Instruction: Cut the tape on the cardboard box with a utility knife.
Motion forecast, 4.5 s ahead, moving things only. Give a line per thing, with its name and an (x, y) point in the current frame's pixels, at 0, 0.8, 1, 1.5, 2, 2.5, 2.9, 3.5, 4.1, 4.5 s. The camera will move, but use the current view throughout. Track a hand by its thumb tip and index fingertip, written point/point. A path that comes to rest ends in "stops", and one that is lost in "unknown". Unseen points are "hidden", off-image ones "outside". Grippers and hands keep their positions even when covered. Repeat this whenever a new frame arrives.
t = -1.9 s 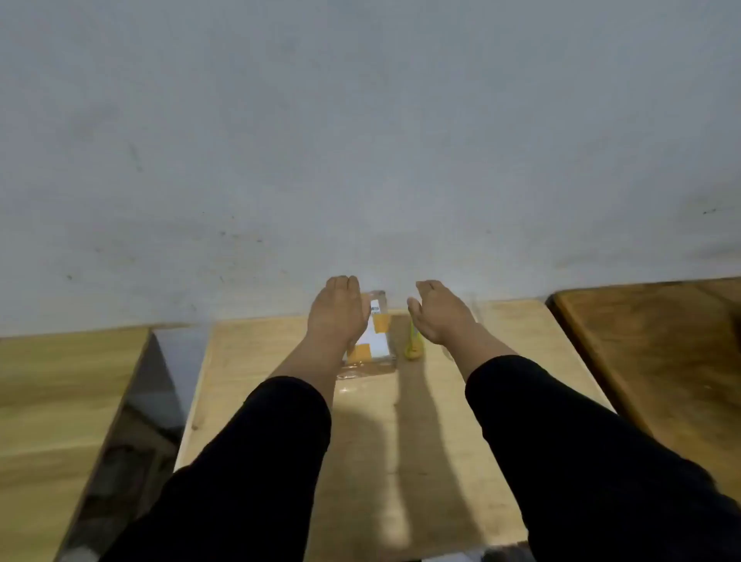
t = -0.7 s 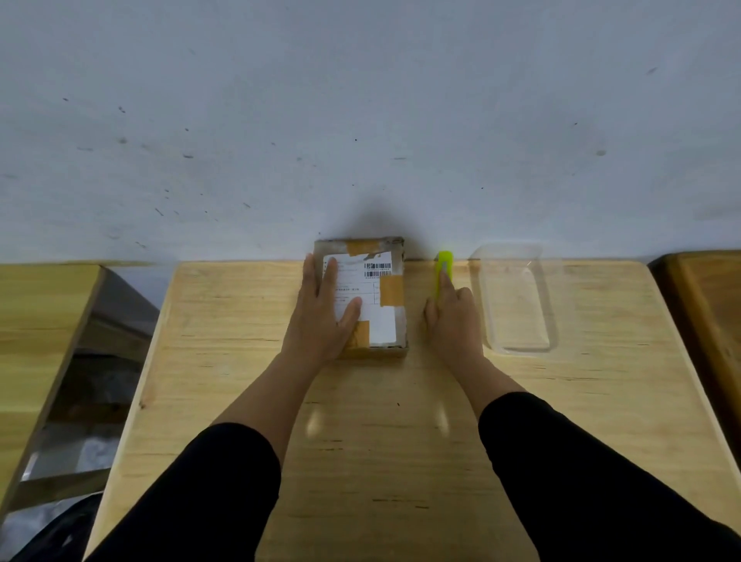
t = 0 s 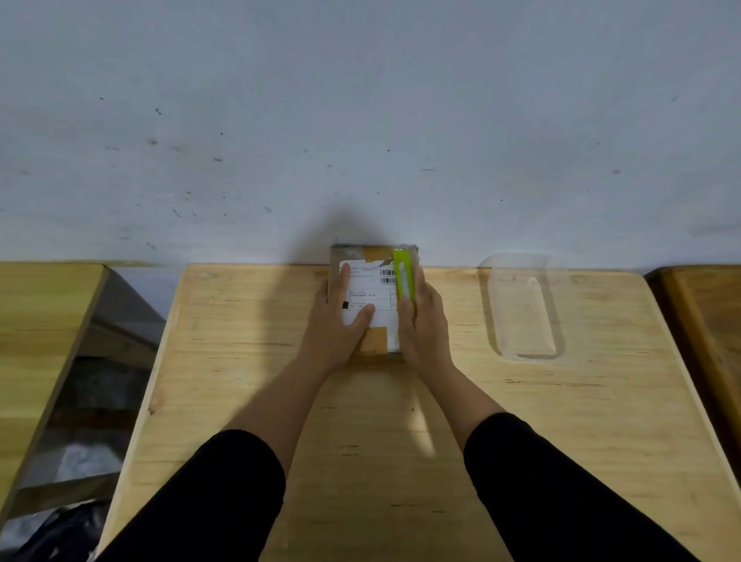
cardboard box with shipping label: (374, 300) (367, 437) (371, 489) (375, 507) (375, 502) (379, 503) (381, 501) stops
yellow-green utility knife: (404, 282) (402, 421) (406, 470) (434, 473) (408, 475) (395, 464) (389, 422) (394, 401) (400, 402) (396, 390)
left hand: (368, 302)/(342, 260) (361, 433)/(331, 373) (363, 483)/(328, 422) (354, 484)/(316, 427) (348, 469)/(313, 418) stops
right hand: (406, 294)/(418, 262) (397, 442)/(410, 389) (401, 492)/(410, 439) (437, 494)/(435, 446) (411, 489)/(411, 429) (405, 463)/(389, 424) (406, 414)/(376, 391) (418, 386)/(378, 385) (420, 378)/(386, 387) (412, 367)/(381, 372)

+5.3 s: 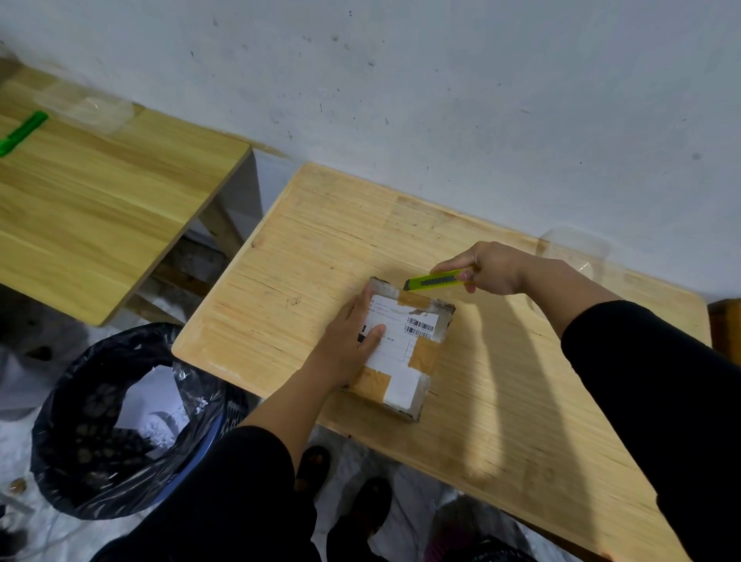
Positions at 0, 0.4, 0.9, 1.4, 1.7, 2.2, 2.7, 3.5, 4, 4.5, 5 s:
yellow-green utility knife: (439, 279) (456, 286) (476, 286) (460, 371) (456, 379) (455, 385) (460, 415) (390, 403) (437, 422) (427, 400) (431, 418)
left hand: (382, 321)/(368, 277) (382, 321)/(366, 276) (381, 320)/(367, 278) (381, 329)/(367, 285) (379, 335)/(367, 290) (379, 334)/(364, 289) (377, 333)/(365, 288) (373, 335)/(368, 291) stops
right hand: (460, 272)/(432, 271) (484, 279)/(450, 276) (501, 289)/(473, 277) (465, 390)/(465, 355) (462, 401)/(465, 366) (467, 400)/(461, 368) (470, 438)/(464, 394) (415, 406)/(379, 382) (463, 428)/(425, 405) (429, 417)/(439, 388) (419, 448)/(443, 393)

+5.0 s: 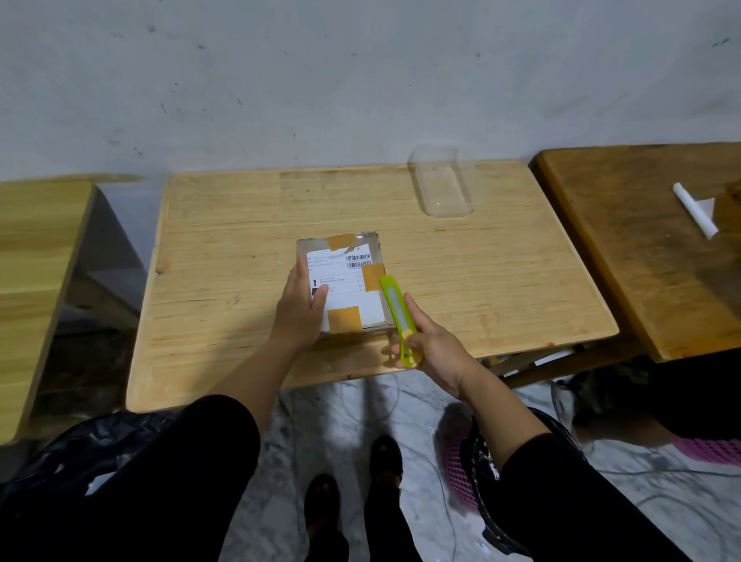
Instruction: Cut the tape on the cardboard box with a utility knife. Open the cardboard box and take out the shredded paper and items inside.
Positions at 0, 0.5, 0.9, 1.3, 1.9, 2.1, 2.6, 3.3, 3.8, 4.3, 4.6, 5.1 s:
cardboard box with shipping label: (343, 285) (342, 284) (344, 285) (346, 281) (342, 283) (342, 276) (337, 271) (335, 274) (332, 263) (334, 264) (336, 263) (333, 257)
yellow-green utility knife: (399, 320) (407, 283) (387, 206) (385, 186) stops
left hand: (321, 282)/(299, 252) (321, 283)/(300, 252) (324, 280)/(301, 246) (324, 280)/(301, 242) (350, 319)/(309, 263) (317, 309)/(275, 260) (328, 299)/(273, 256) (323, 315)/(274, 259) (321, 311)/(276, 249) (321, 311)/(270, 251) (309, 277)/(280, 246) (328, 289)/(322, 231)
right hand: (403, 341)/(398, 295) (413, 300)/(418, 280) (393, 219)/(398, 205) (389, 194)/(396, 191) (370, 233)/(364, 228) (390, 248)/(388, 231) (379, 304)/(388, 272) (382, 285)/(382, 282) (391, 221)/(399, 196) (370, 224)/(365, 205) (358, 241)/(365, 209) (337, 292)/(325, 234)

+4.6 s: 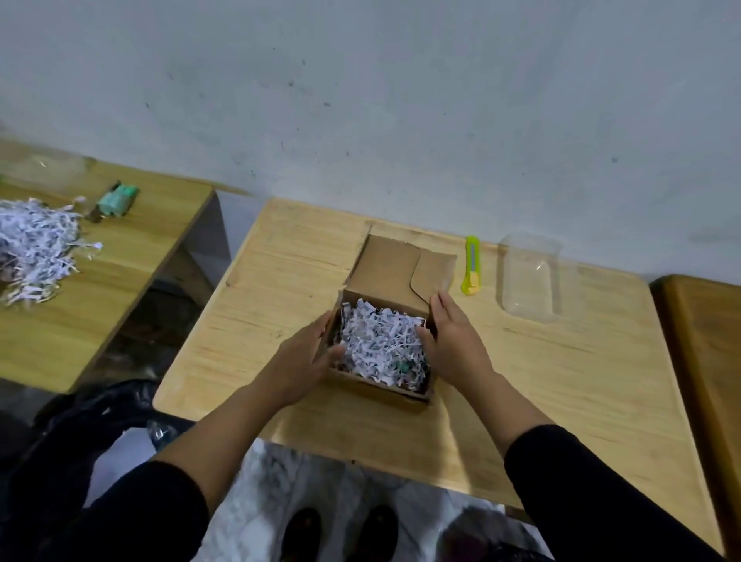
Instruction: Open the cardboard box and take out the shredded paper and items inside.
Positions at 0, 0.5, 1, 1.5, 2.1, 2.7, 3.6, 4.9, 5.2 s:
bunch of white shredded paper: (383, 344) (380, 344) (384, 350) (382, 349) (384, 338) (416, 287) (576, 400) (564, 412) (546, 410)
left hand: (351, 348)/(336, 305) (368, 363)/(383, 302) (369, 370)/(389, 303) (371, 370)/(385, 313) (372, 353)/(386, 300) (396, 290)/(430, 233) (565, 405)/(569, 359) (566, 393)/(558, 372) (525, 391)/(520, 360)
right hand: (416, 323)/(435, 290) (375, 372)/(385, 306) (379, 375)/(391, 306) (373, 371)/(389, 314) (375, 366)/(390, 308) (420, 315)/(428, 260) (578, 427)/(577, 368) (573, 380)/(556, 369) (613, 385)/(598, 367)

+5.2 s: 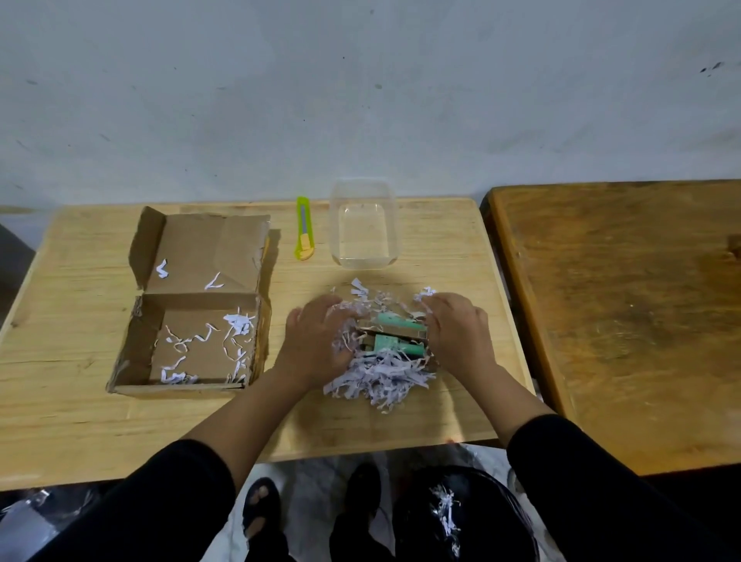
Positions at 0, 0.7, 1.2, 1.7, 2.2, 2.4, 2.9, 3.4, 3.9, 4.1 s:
mint-green item on cardboard backing: (395, 326) (395, 326) (395, 326) (395, 326) (393, 325) (392, 323) (423, 263) (431, 242) stops
left hand: (353, 344)/(352, 314) (383, 375)/(385, 328) (354, 366)/(346, 334) (374, 386)/(379, 376) (366, 355)/(348, 311) (369, 362)/(349, 314) (369, 363)/(349, 312) (368, 363)/(351, 312) (371, 356)/(351, 310) (371, 359)/(357, 311)
right hand: (434, 312)/(423, 299) (398, 372)/(396, 329) (425, 375)/(424, 342) (423, 372)/(425, 347) (418, 333)/(421, 312) (421, 328)/(419, 316) (452, 278)/(453, 265) (456, 249)/(455, 246) (409, 332)/(413, 319) (408, 365)/(414, 338)

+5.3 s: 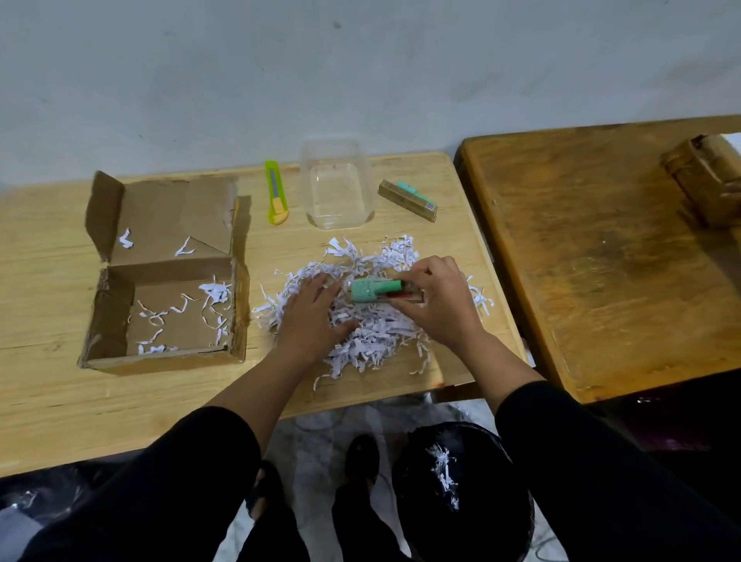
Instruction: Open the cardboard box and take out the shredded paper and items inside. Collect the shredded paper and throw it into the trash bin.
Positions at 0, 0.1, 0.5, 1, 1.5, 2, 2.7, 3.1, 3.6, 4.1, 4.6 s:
bunch of white shredded paper: (365, 317) (365, 317) (365, 317) (365, 317) (365, 317) (375, 303) (366, 302) (371, 301) (366, 301) (367, 309) (430, 288)
mint-green item on cardboard backing: (377, 289) (382, 275) (421, 212) (428, 177) (422, 188) stops
left hand: (355, 317)/(336, 275) (356, 318)/(336, 274) (361, 314)/(344, 269) (363, 316)/(346, 273) (364, 310)/(345, 272) (342, 306)/(324, 277) (339, 359)/(301, 277) (355, 347)/(325, 264) (360, 327)/(355, 272) (346, 314)/(359, 287) (402, 307)/(424, 273)
right hand: (392, 299)/(397, 272) (395, 289)/(401, 262) (431, 230)/(446, 210) (436, 184)/(450, 173) (443, 201)/(451, 189) (444, 305)/(468, 262) (419, 366)/(470, 278) (404, 351)/(425, 258) (370, 332)/(370, 264) (370, 316)/(373, 291) (447, 323)/(446, 274)

